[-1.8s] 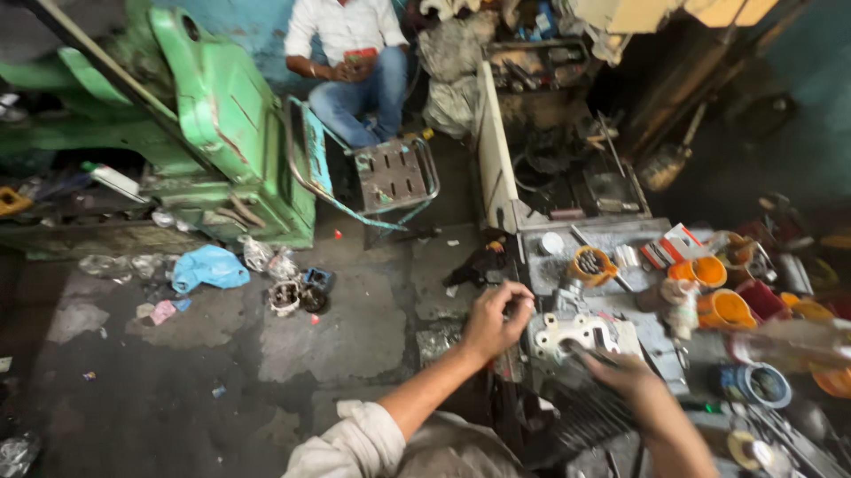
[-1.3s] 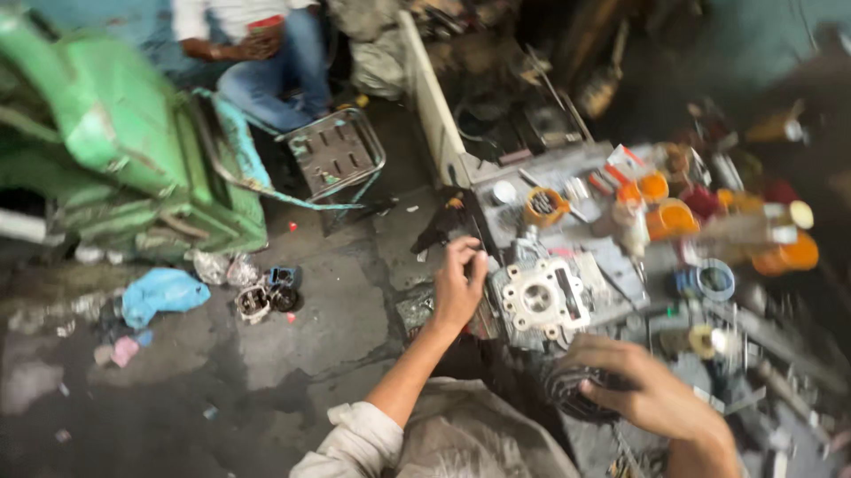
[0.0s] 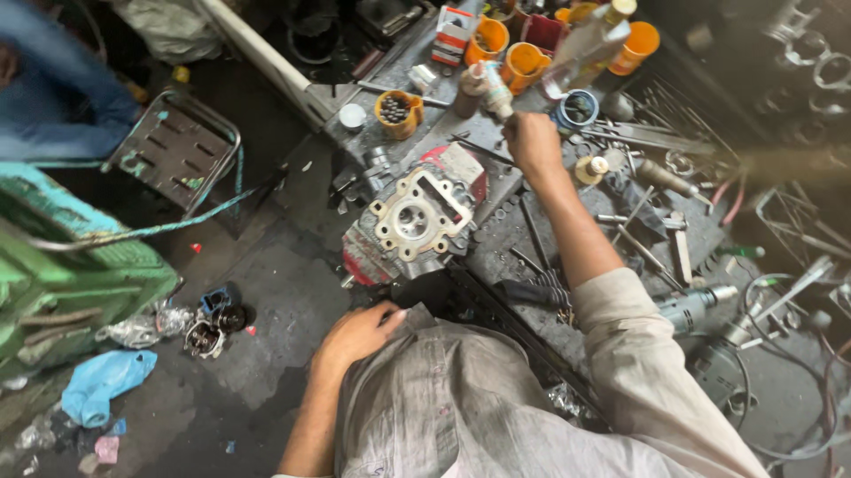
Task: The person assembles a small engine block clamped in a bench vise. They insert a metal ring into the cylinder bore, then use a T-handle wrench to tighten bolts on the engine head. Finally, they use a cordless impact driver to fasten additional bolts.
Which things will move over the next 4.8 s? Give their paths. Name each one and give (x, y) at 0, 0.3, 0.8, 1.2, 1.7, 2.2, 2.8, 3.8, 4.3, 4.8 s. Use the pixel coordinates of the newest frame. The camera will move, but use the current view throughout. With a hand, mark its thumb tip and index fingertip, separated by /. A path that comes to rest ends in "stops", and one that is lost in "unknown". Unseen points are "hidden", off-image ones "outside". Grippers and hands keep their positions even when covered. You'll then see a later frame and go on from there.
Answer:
left hand: (399, 317)/(392, 315) (407, 325)/(407, 319) (432, 322)/(432, 313) (434, 318)/(440, 308) (396, 268)/(413, 257) (394, 266)/(416, 254) (403, 270)/(412, 259) (408, 268)/(412, 258) (400, 299)/(417, 295) (372, 334)/(381, 309)
right hand: (504, 125)/(510, 118) (546, 106)/(560, 99) (425, 208)/(430, 178) (417, 220)/(419, 202) (436, 238)/(414, 222) (437, 246)/(412, 221) (421, 248)/(406, 217) (420, 239)/(414, 215) (485, 92)/(494, 71) (435, 315)/(426, 301)

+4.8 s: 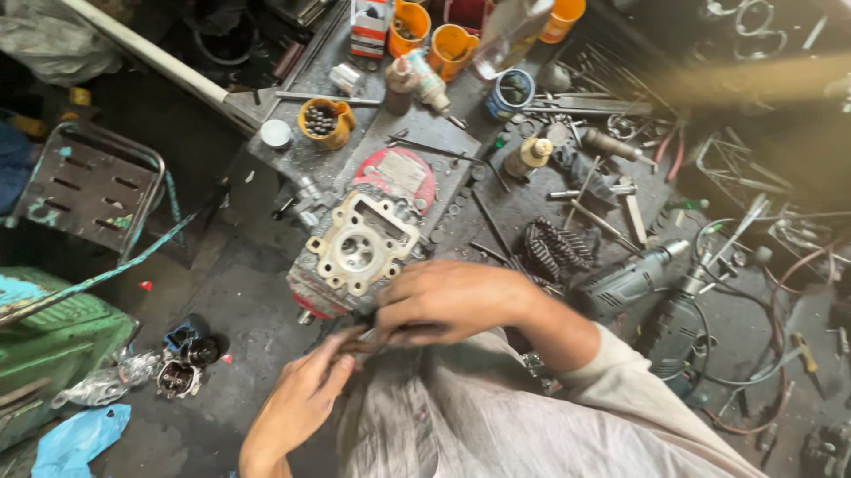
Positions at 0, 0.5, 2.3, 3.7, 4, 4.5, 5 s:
left hand: (342, 364)/(348, 334) (332, 357)/(340, 344) (312, 231)/(318, 239) (363, 310)/(358, 299) (382, 320)/(371, 310) (381, 289)/(373, 290) (407, 282)/(392, 283)
right hand: (400, 350)/(388, 335) (469, 305)/(465, 284) (418, 322)/(425, 306) (410, 223)/(415, 198) (413, 232)/(416, 209) (416, 222)/(419, 196) (445, 216)/(463, 193)

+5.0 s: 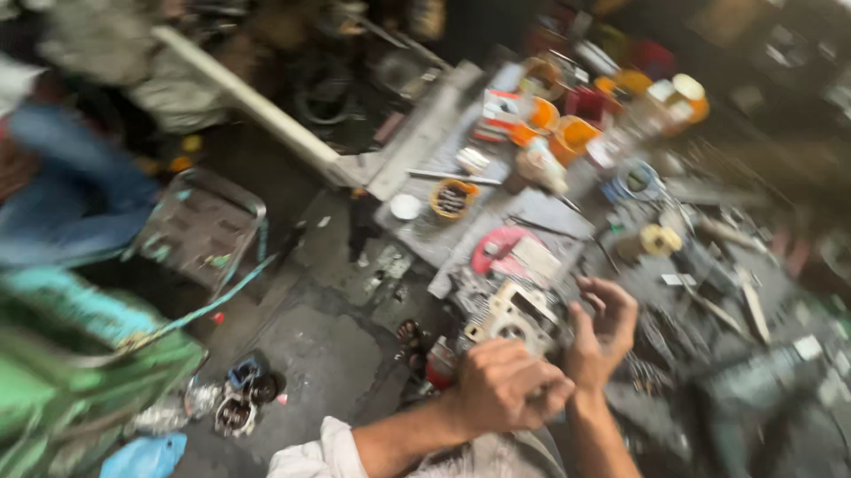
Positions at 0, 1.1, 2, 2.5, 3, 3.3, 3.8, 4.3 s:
small black jar of paste: hidden hidden hidden hidden outside outside outside (668, 393)
left hand: (566, 383)/(550, 381) outside outside (775, 436)/(763, 436) (717, 461)/(717, 471) outside outside outside
right hand: (575, 305)/(599, 285) outside outside outside outside outside outside (638, 402)/(644, 351)

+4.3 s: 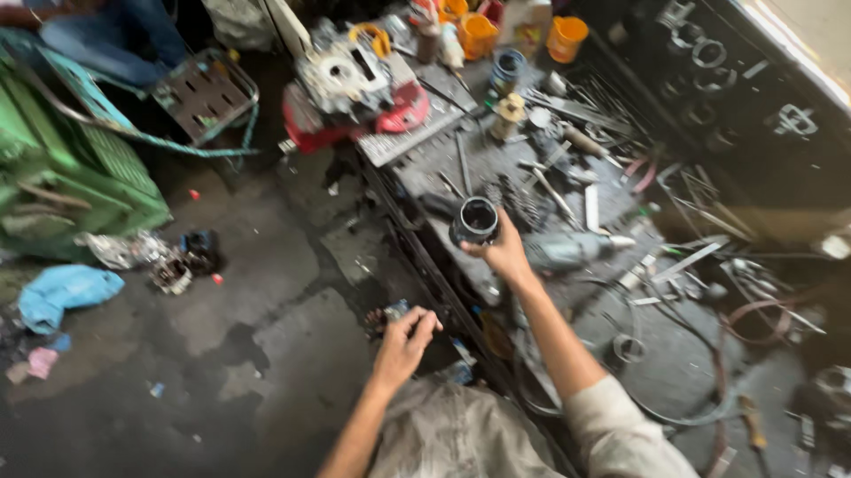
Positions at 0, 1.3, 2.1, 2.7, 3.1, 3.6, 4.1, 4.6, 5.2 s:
black and white striped rag: (523, 206) (523, 206) (523, 206) (523, 206) (523, 206) (495, 201) (475, 171) stops
small black jar of paste: (476, 222) (448, 140) stops
left hand: (433, 316)/(436, 328) (448, 264)/(447, 281) (481, 293)/(481, 309) (482, 300)/(484, 313) (459, 291)/(461, 306) (261, 258)/(274, 269) (229, 206)/(242, 219) (273, 183)/(283, 198) (290, 121)/(292, 105)
right hand: (461, 245)/(481, 207) (823, 400)/outside outside (804, 362)/(834, 350) (536, 239)/(551, 220) (497, 221)/(500, 207) (456, 164)/(461, 154) (454, 169)/(455, 161) (429, 126)/(406, 99)

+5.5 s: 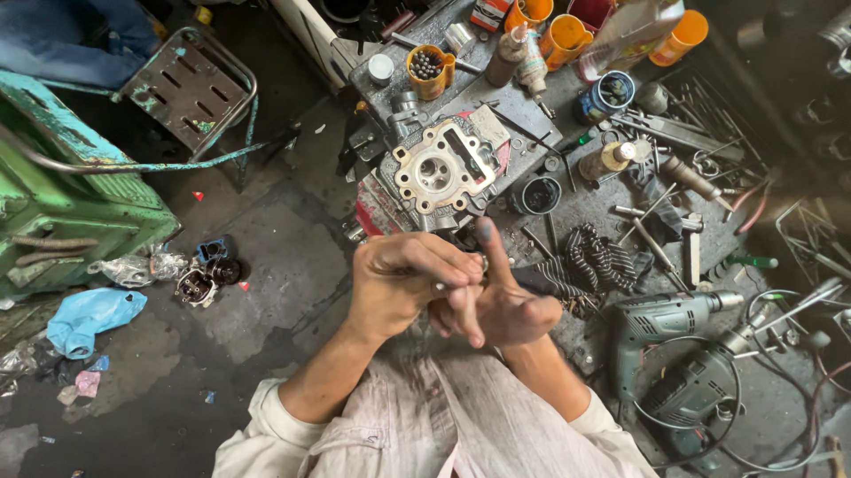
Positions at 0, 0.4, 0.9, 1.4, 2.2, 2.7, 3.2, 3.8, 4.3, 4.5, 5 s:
steel engine valve: (459, 275) (451, 273) (444, 278) (470, 285) (459, 284) (444, 275) (478, 206) (515, 132) (543, 159) (485, 163) (441, 161)
left hand: (456, 283)/(451, 280) (457, 273)/(447, 279) (448, 265)/(428, 272) (471, 289)/(439, 287) (458, 291)/(425, 284) (442, 290)/(418, 297) (440, 359)/(434, 367) (438, 271)/(412, 219) (425, 224)/(413, 202) (388, 246)/(392, 246) (394, 285)/(398, 293)
right hand: (537, 312)/(482, 225) (477, 317)/(478, 236) (441, 299)/(464, 241) (497, 329)/(493, 238) (464, 309)/(490, 244) (460, 292)/(472, 271) (470, 230)/(510, 205) (521, 128)/(551, 106) (544, 167)/(573, 148) (496, 164)/(519, 140) (442, 166)/(449, 139)

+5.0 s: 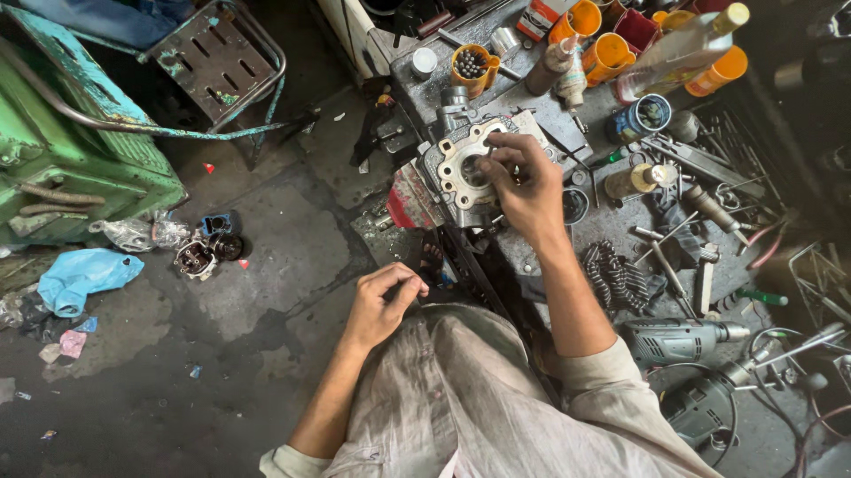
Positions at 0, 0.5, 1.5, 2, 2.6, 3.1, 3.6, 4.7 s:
aluminium engine cylinder head: (480, 166) (480, 166) (480, 166) (480, 166) (480, 171) (475, 181) (472, 182) (466, 193)
steel engine valve: (481, 162) (475, 163) (482, 180) stops
short black rubber hose: hidden hidden hidden hidden (699, 225) (486, 238) (488, 241) (483, 250)
left hand: (418, 279)/(420, 287) (447, 285)/(445, 291) (436, 285)/(434, 291) (434, 248)/(429, 258) (486, 223)/(483, 191) (470, 251)/(488, 173) (469, 246)/(494, 178) (461, 246)/(475, 191)
right hand: (481, 167)/(492, 141) (478, 166)/(485, 139) (565, 202)/(554, 185) (570, 237)/(578, 237) (705, 234)/(690, 214) (472, 240)/(470, 244) (470, 239)/(462, 235) (458, 250)/(449, 244)

